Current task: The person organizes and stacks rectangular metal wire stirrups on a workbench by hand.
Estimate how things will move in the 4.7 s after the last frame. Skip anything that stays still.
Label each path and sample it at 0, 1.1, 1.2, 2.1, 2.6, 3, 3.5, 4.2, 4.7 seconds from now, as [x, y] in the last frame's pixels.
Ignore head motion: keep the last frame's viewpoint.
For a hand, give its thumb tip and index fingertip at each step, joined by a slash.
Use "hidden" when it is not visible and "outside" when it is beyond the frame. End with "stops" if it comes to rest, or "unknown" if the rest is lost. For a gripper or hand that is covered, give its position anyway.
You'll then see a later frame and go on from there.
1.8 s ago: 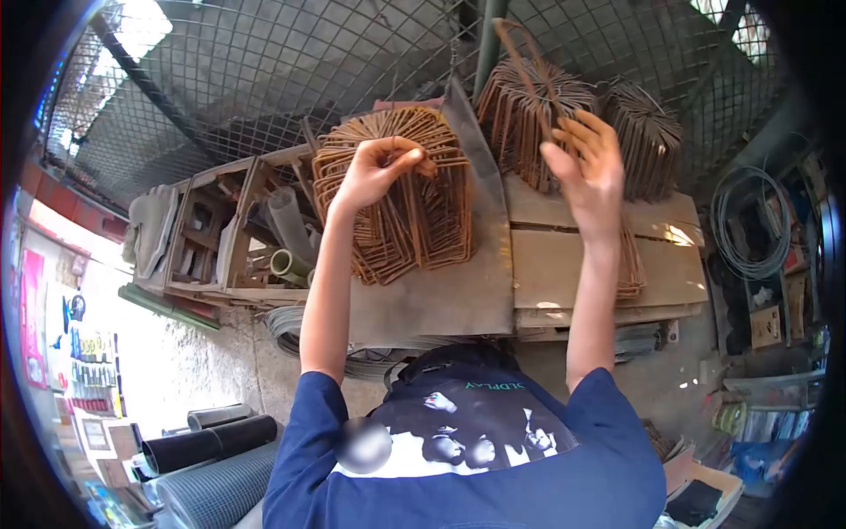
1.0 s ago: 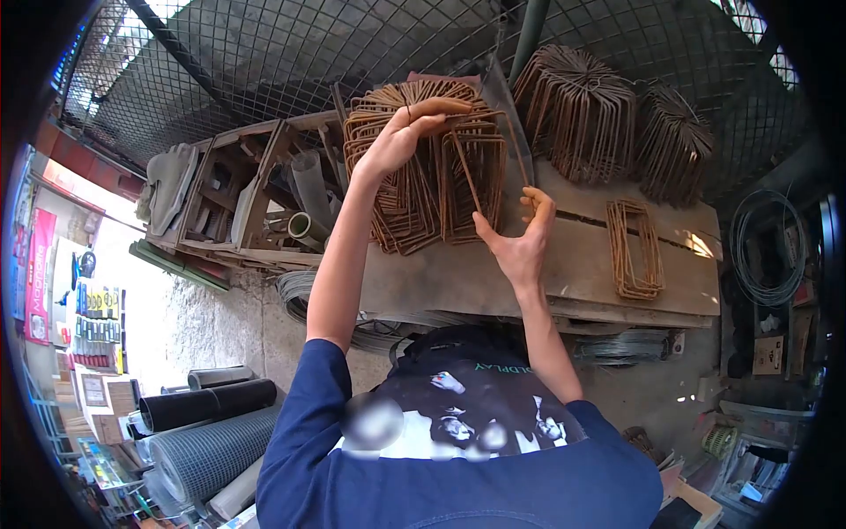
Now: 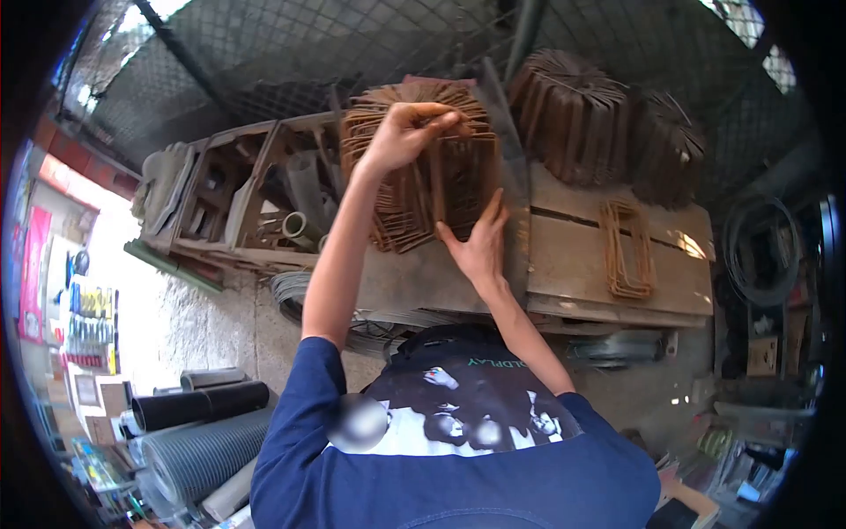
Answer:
rusty rectangular wire stirrup: hidden [625, 248] [624, 248] [596, 95] [493, 161] [481, 187] [465, 197] [470, 195] hidden
rusty rectangular wire stirrup: hidden hidden hidden hidden hidden hidden [627, 252] [625, 251] [665, 183]
left hand: [455, 119]/[462, 115] [455, 127]/[459, 126] [457, 127]/[460, 126] [465, 132]/[467, 127] [431, 92]/[452, 89] [463, 122]/[471, 122] [453, 120]/[459, 123] [451, 119]/[459, 126] [456, 127]/[461, 129]
right hand: [441, 224]/[503, 191] [618, 249]/[662, 241] [618, 246]/[661, 238] [581, 134]/[626, 101] [479, 197]/[528, 168] [460, 219]/[512, 198] [491, 218]/[535, 196] [624, 250]/[666, 244] [650, 222]/[679, 211]

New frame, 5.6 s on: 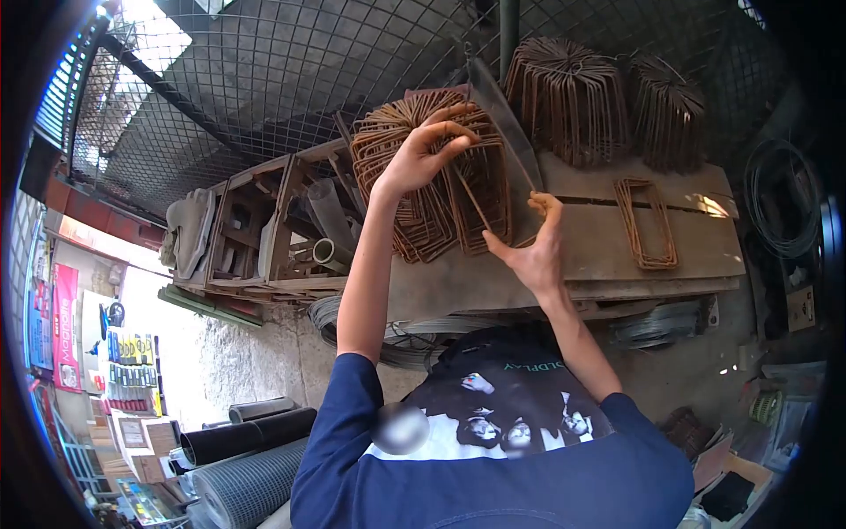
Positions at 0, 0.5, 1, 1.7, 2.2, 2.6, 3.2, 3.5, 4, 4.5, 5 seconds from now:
rusty rectangular wire stirrup: hidden [643, 224] [645, 224] [646, 224] [644, 222] [648, 224] [648, 224] [649, 224] [660, 186] [600, 234] [597, 236]
left hand: [469, 144]/[477, 136] [459, 126]/[468, 131] [452, 123]/[462, 133] stops
right hand: [491, 234]/[537, 195] [484, 254]/[526, 220] [626, 236]/[666, 217] [650, 226]/[687, 206] [646, 236]/[679, 204] [646, 233]/[685, 206] [645, 240]/[682, 211] [664, 222]/[682, 211] [683, 189]/[682, 184] [592, 261]/[623, 229] [593, 281]/[597, 276]

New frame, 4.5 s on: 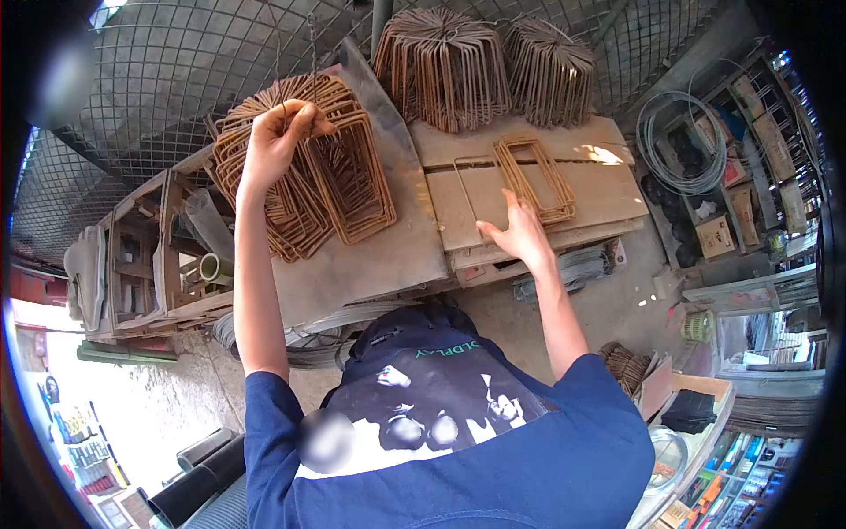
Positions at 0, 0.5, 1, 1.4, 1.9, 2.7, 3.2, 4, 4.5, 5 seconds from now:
rusty rectangular wire stirrup: [485, 197] [482, 199] [481, 215] [483, 208] [471, 86] [357, 180] [357, 183] hidden hidden hidden
rusty rectangular wire stirrup: hidden hidden hidden hidden hidden [537, 182] [529, 180] [476, 182] [418, 71] [337, 185]
left hand: [308, 109]/[319, 114] [309, 109]/[320, 110] [310, 109]/[322, 112] [309, 108]/[322, 110] [317, 109]/[328, 111] [322, 109]/[337, 111] [310, 105]/[325, 112] [311, 106]/[326, 112] [319, 108]/[329, 111] [274, 93]/[308, 90]
right hand: [480, 225]/[509, 188] [485, 245]/[488, 239] [483, 262]/[518, 227] [473, 246]/[516, 209] [503, 156]/[522, 113] [365, 238]/[410, 185] [512, 187]/[550, 147] [464, 194]/[500, 151] [419, 116]/[481, 55] [341, 213]/[391, 158]

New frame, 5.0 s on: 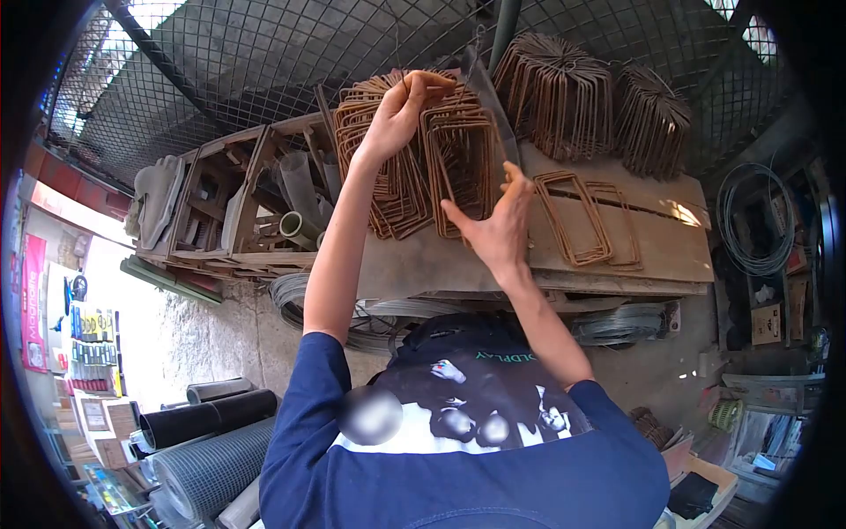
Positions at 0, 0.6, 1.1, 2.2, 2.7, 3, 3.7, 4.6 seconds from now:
rusty rectangular wire stirrup: [465, 175] [461, 188] [449, 164] hidden hidden hidden hidden hidden
left hand: [418, 77]/[446, 84] [397, 65]/[409, 115] [386, 52]/[422, 98] [424, 64]/[430, 110] [427, 63]/[433, 98] [428, 61]/[431, 101] [429, 54]/[424, 100] [426, 55]/[433, 101]
right hand: [451, 204]/[508, 166] [434, 97]/[434, 104] [409, 76]/[412, 79] [420, 178]/[493, 113] [429, 190]/[501, 140] [434, 197]/[480, 143] [335, 219]/[348, 190] [563, 228]/[600, 203]

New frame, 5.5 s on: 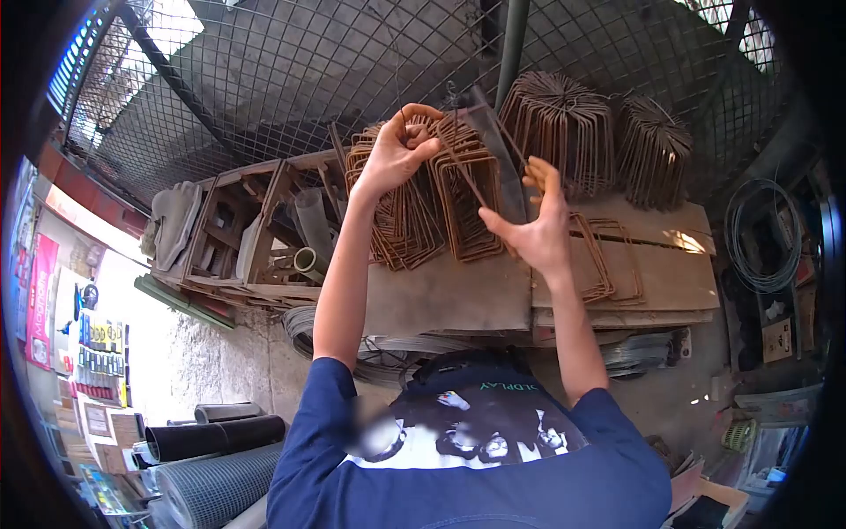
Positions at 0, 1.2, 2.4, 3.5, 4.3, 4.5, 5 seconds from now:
rusty rectangular wire stirrup: [486, 179] [476, 213] hidden hidden hidden hidden hidden
rusty rectangular wire stirrup: [587, 258] [571, 251] [493, 191] [468, 212] [446, 216] hidden hidden
left hand: [445, 141]/[443, 122] [458, 153]/[448, 156] [462, 151]/[454, 125] [445, 136]/[439, 144] [471, 164]/[454, 163] [473, 165]/[457, 166] [475, 164]/[462, 161]
right hand: [485, 212]/[535, 157] [561, 267]/[600, 235] [478, 214]/[531, 166] [438, 230]/[500, 184] [550, 269]/[589, 233] [554, 273]/[590, 237] [563, 266]/[599, 231]

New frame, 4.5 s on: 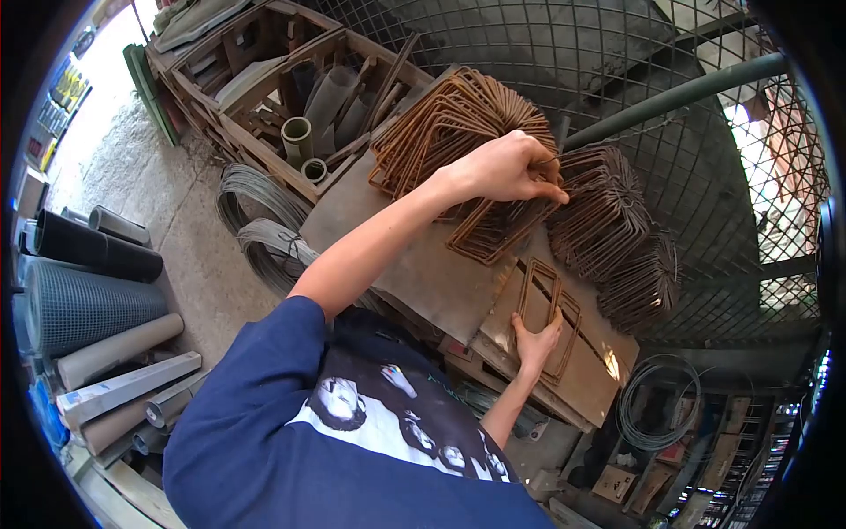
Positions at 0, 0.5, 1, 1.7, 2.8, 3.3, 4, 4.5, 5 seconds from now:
rusty rectangular wire stirrup: [535, 307] [540, 309] [544, 304] [621, 278] [520, 230] [519, 228] hidden hidden hidden
rusty rectangular wire stirrup: hidden hidden hidden [544, 312] [544, 312] [538, 308] [579, 307] [593, 242] [520, 237]
left hand: [565, 199]/[546, 184] [565, 198]/[550, 182] [561, 201]/[549, 181] [568, 201]/[556, 184] [563, 186]/[549, 173] [559, 191]/[547, 177] [563, 193]/[547, 179] [556, 171]/[572, 142] [562, 191]/[558, 178]
right hand: [514, 314]/[560, 308] [526, 315]/[571, 310] [523, 312]/[568, 310] [589, 298]/[638, 289] [505, 273]/[558, 278] [515, 313]/[564, 309] [550, 312]/[602, 329] [546, 261]/[621, 272] [459, 245]/[529, 254]

